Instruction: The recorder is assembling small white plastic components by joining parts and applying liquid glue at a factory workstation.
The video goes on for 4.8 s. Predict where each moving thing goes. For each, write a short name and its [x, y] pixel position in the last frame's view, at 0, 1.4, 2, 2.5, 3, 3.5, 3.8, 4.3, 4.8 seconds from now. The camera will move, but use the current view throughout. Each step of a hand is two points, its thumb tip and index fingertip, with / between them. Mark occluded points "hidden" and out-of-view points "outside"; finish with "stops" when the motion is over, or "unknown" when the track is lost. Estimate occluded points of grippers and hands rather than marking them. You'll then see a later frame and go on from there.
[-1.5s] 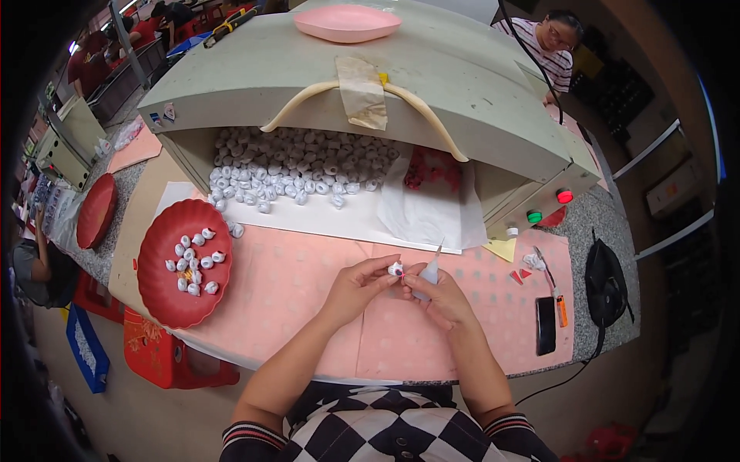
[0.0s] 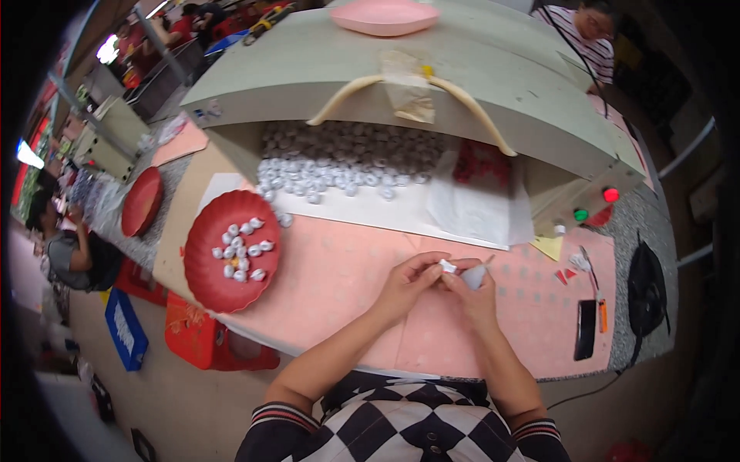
small glue bottle: [474, 275] [466, 281] [462, 281] [462, 282] [462, 283] [465, 283] [463, 281] [469, 279] [483, 177]
small white plastic component: [447, 267] [239, 217] stops
left hand: [437, 270]/[444, 257] [417, 271]/[419, 253] [418, 272]/[421, 253] [419, 274]/[425, 248] [417, 273]/[424, 250] [417, 274]/[420, 255] [417, 274]/[420, 256] [416, 273]/[419, 254] [421, 266]/[421, 247]
right hand: [446, 275]/[450, 265] [458, 282]/[467, 274] [451, 285]/[461, 274] [449, 285]/[460, 274] [451, 285]/[462, 277] [456, 284]/[465, 275] [452, 284]/[463, 275] [462, 279]/[471, 273] [467, 184]/[474, 169]

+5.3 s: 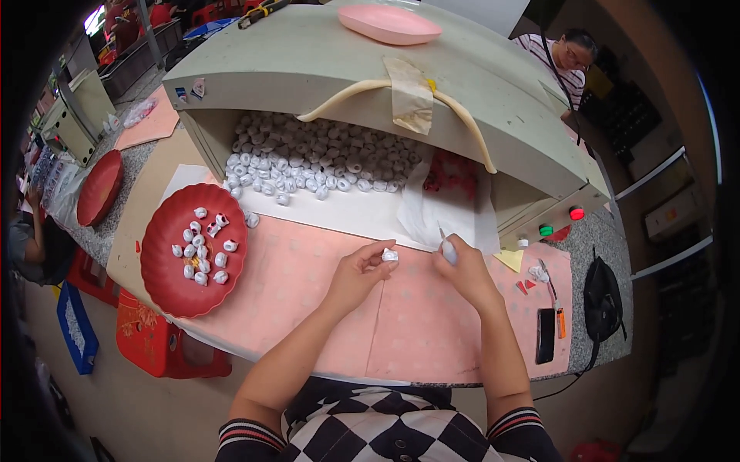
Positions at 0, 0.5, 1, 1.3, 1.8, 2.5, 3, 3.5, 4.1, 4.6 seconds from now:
small glue bottle: [449, 251] [444, 286] [434, 286] [433, 286] [432, 285] [431, 287] [435, 281] [433, 277] [430, 286] [428, 285]
small white plastic component: [390, 255] [397, 270] [398, 275] [398, 278] [400, 278] [400, 287] [214, 225] [206, 218] stops
small white plastic component: [321, 193] [321, 193] [321, 193] [321, 193] [321, 193] [321, 193] [321, 193] [332, 197] [383, 267] [384, 268]
tiny red plastic insert: hidden [417, 276] [405, 281] [403, 281] hidden hidden hidden hidden hidden hidden
left hand: [393, 266]/[393, 244] [397, 281]/[398, 259] [397, 285]/[403, 264] [398, 287]/[405, 266] [397, 284]/[404, 268] [399, 290]/[406, 278] [236, 231]/[231, 214] [337, 211]/[337, 197] [381, 277]/[386, 259] [382, 277]/[389, 258]
right hand: [435, 250]/[441, 251] [427, 280]/[424, 278] [415, 284]/[414, 284] [414, 283]/[412, 283] [409, 288]/[410, 275] [406, 294]/[410, 283] [419, 277]/[413, 266] [424, 286]/[429, 276] stops

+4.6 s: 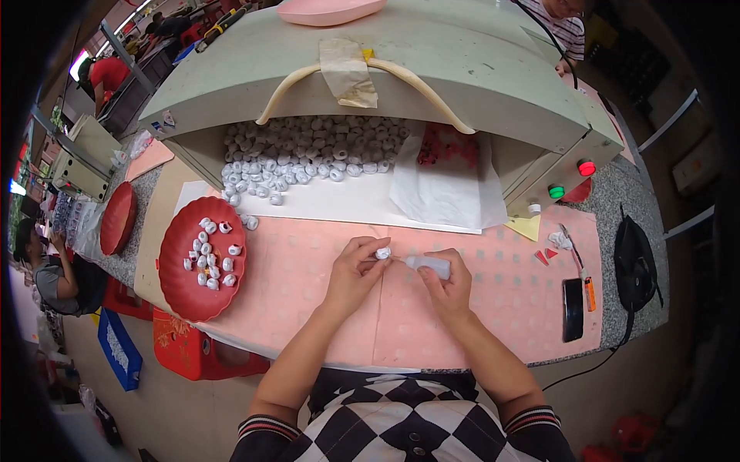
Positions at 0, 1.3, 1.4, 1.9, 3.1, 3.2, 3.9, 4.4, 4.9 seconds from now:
small glue bottle: [430, 266] [435, 264] [435, 262] [459, 201] [459, 220] [450, 252] [438, 258] [431, 267] [431, 269]
small white plastic component: [383, 252] [383, 253] [383, 252] [384, 250] [392, 248] [398, 250] [403, 263] [402, 265] [399, 273]
tiny red plastic insert: hidden hidden hidden hidden [428, 225] [425, 251] [405, 266] hidden hidden
right hand: [423, 267]/[429, 259] [424, 265]/[432, 259] [426, 263]/[433, 258] [438, 203]/[445, 196] [438, 222]/[439, 218] [429, 255]/[430, 250] [413, 267]/[417, 265] [406, 275]/[409, 261] [400, 283]/[405, 272]

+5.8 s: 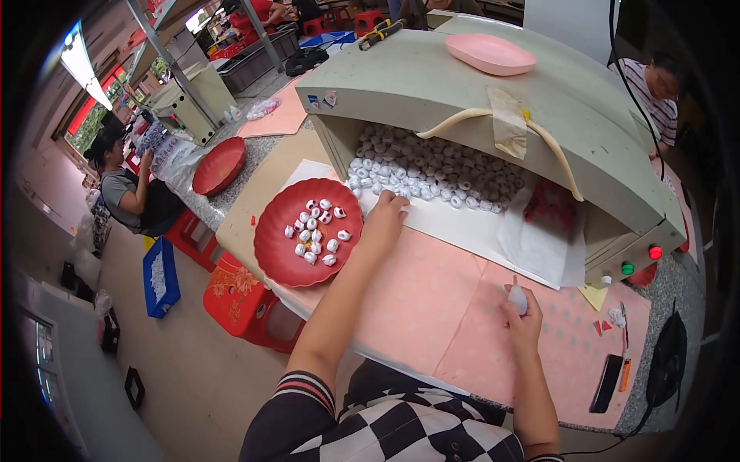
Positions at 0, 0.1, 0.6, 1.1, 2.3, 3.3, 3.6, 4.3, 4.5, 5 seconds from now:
small glue bottle: [517, 299] [520, 297] [517, 303] [510, 305] [512, 305] [512, 305] [528, 281] [541, 250] [524, 291] [512, 297]
small white plastic component: [404, 208] [417, 216] [470, 284] [468, 282] [470, 279] [470, 279] [470, 278] [478, 277] [478, 279] [482, 287]
tiny red plastic insert: hidden hidden hidden hidden hidden hidden hidden hidden [500, 286] [484, 291]
left hand: [409, 217]/[409, 202] [425, 229]/[426, 215] [468, 292]/[473, 274] [467, 291]/[471, 274] [467, 290]/[471, 273] [468, 290]/[471, 274] [466, 288]/[470, 271] [473, 286]/[477, 269] [474, 289]/[478, 271] [474, 296]/[483, 277]
right hand: [505, 302]/[511, 293] [511, 301]/[515, 293] [510, 302]/[517, 296] [501, 304]/[510, 299] [502, 303]/[512, 299] [502, 302]/[510, 299] [521, 281]/[529, 276] [524, 252]/[528, 246] [507, 290]/[508, 289] [493, 295]/[490, 292]

